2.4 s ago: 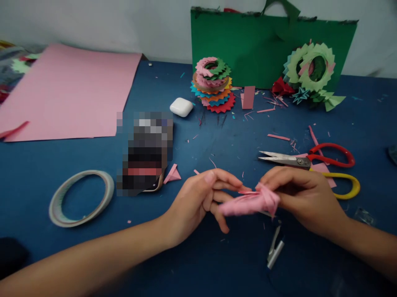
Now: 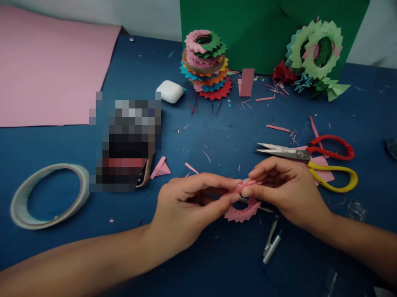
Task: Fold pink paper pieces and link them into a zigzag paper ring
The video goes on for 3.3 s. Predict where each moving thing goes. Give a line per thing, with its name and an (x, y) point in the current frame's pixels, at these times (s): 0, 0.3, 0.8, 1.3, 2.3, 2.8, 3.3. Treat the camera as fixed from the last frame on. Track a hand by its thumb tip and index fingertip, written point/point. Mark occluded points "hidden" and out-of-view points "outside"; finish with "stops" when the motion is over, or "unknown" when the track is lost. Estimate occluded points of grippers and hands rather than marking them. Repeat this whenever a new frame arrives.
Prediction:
pink zigzag paper ring: (242, 202) (242, 196) (241, 202) (241, 191) (249, 213) (249, 209) (246, 201)
left hand: (237, 198)/(242, 187) (235, 188)/(237, 177) (229, 193)/(243, 182) (224, 209)/(239, 220) (231, 236)/(236, 260) (231, 234)/(231, 254) (232, 203)/(249, 190)
right hand: (241, 197)/(251, 180) (248, 178)/(246, 165) (243, 190)/(241, 184) (278, 223)/(255, 225) (274, 234)/(254, 241) (278, 215)/(260, 237) (264, 202)/(257, 194)

